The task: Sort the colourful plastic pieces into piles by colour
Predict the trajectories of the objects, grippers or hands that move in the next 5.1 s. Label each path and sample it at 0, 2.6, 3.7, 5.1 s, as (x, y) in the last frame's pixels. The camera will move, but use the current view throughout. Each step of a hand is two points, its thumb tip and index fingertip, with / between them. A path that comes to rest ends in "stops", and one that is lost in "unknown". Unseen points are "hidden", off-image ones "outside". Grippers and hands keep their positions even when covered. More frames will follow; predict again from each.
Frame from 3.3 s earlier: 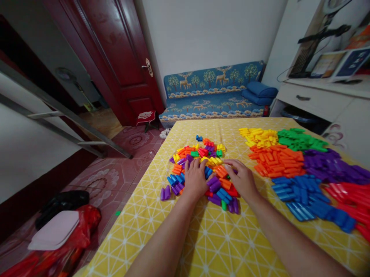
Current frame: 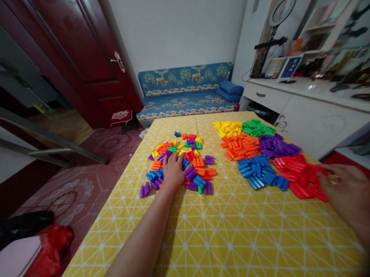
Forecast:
left hand: (189, 164)/(184, 154) (188, 164)/(185, 154) (188, 165)/(179, 149) (182, 163)/(182, 156)
right hand: (318, 172)/(315, 162) (271, 169)/(277, 148) (182, 149)/(180, 151) (193, 158)/(189, 152)

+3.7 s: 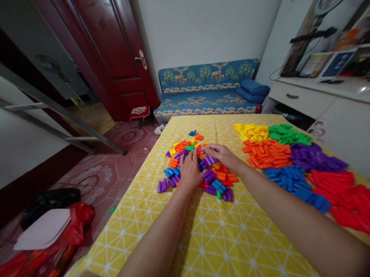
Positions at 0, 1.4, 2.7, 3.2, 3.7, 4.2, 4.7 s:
red plastic piece: (199, 151) hidden (243, 157) hidden hidden hidden hidden
yellow plastic piece: hidden hidden (213, 158) (213, 158) (213, 158) (205, 159) (207, 157)
left hand: (207, 167)/(198, 149) (200, 164)/(201, 156) (202, 164)/(202, 157) (202, 164)/(203, 158) (202, 165)/(203, 159) (201, 164)/(201, 154) (205, 163)/(202, 153)
right hand: (204, 150)/(201, 152) (212, 160)/(208, 153) (243, 159)/(237, 151) unknown

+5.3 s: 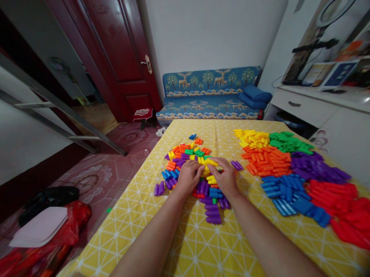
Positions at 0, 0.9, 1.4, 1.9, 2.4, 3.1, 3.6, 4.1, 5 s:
yellow plastic piece: (211, 163) (237, 142) stops
purple plastic piece: hidden hidden hidden (199, 178) (202, 177) (205, 176) (207, 176) (204, 177) (325, 155)
left hand: (205, 167)/(205, 172) (204, 170)/(205, 172) (204, 169)/(205, 171) (198, 163)/(202, 160) (194, 161)/(199, 162) (201, 180)/(203, 173) (200, 177)/(208, 160) (201, 179)/(206, 159) (203, 178)/(204, 160)
right hand: (210, 164)/(209, 160) (243, 153)/(243, 146) (232, 166)/(229, 161) (208, 185)/(200, 171) (199, 189)/(193, 182) (207, 178)/(205, 170) (204, 179)/(204, 174) (201, 180)/(201, 173) (315, 155)/(329, 157)

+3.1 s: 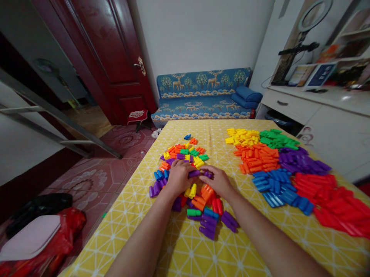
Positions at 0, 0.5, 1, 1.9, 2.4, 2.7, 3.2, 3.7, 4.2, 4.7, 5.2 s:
purple plastic piece: (200, 174) (202, 175) (199, 175) (309, 149) (312, 149) (311, 151) hidden hidden hidden hidden hidden
yellow plastic piece: (198, 162) (200, 162) (200, 164) (200, 164) (200, 164) (200, 164) (200, 164) (199, 166) (253, 137) (248, 128) hidden
left hand: (196, 178)/(198, 171) (195, 175)/(202, 158) (196, 177)/(200, 158) (198, 176)/(199, 159) (198, 176)/(199, 159) (198, 176)/(199, 162) (197, 175)/(199, 163) (195, 174)/(197, 157) stops
right hand: (201, 176)/(200, 168) (198, 177)/(199, 173) (196, 179)/(196, 172) (300, 150)/(312, 151) (300, 151)/(311, 151) (298, 150)/(309, 155) (285, 140)/(292, 138) (204, 171)/(196, 164) (244, 139)/(250, 138) (254, 126)/(256, 124) (207, 163)/(202, 151)

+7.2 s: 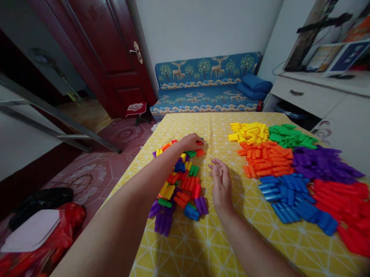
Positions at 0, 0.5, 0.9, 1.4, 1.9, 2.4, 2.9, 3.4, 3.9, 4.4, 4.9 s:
blue plastic piece: (201, 141) (192, 172) (193, 175) (203, 175) hidden hidden hidden hidden hidden hidden hidden
bunch of green plastic pieces: hidden (193, 163) (193, 163) (193, 163) (193, 163) (193, 163) (193, 163) (193, 163) (192, 165) (194, 170) (197, 176)
orange plastic piece: hidden (204, 159) (204, 159) (204, 159) (204, 159) (204, 159) (204, 159) (204, 159) (208, 162) (211, 166) (212, 167)
left hand: (201, 148)/(202, 145) (194, 192)/(199, 181) (190, 187)/(196, 183) (190, 181)/(194, 172) (190, 182)/(196, 173) (191, 182)/(196, 174) (191, 182)/(196, 174) (191, 182)/(196, 174) (184, 180)/(191, 167) (182, 179)/(191, 167) (189, 179)/(192, 167)
right hand: (216, 166)/(214, 160) (204, 172)/(206, 158) (198, 180)/(191, 169) (211, 177)/(210, 171) (298, 182)/(297, 178) (257, 177)/(246, 169) (265, 156)/(265, 147) (233, 155)/(227, 150) (200, 177)/(188, 165) (200, 187)/(196, 174) (197, 177)/(196, 171)

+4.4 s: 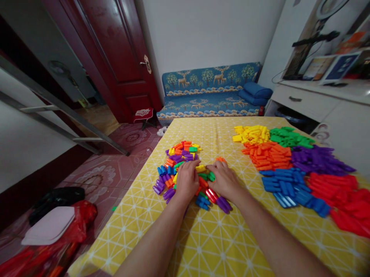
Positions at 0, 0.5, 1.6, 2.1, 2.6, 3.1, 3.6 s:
bunch of green plastic pieces: (206, 163) (209, 167) (224, 162) (218, 159) (231, 156) (222, 157) (215, 159)
left hand: (195, 172)/(202, 162) (201, 172)/(203, 162) (207, 159)/(206, 157) (209, 164)/(211, 156) (210, 170)/(216, 160) (208, 169)/(213, 165) (206, 158)/(210, 155)
right hand: (210, 180)/(206, 169) (208, 171)/(206, 166) (226, 156)/(230, 154) (218, 160)/(220, 156) (229, 157)/(230, 152) (220, 159)/(223, 153) (212, 164)/(216, 154)

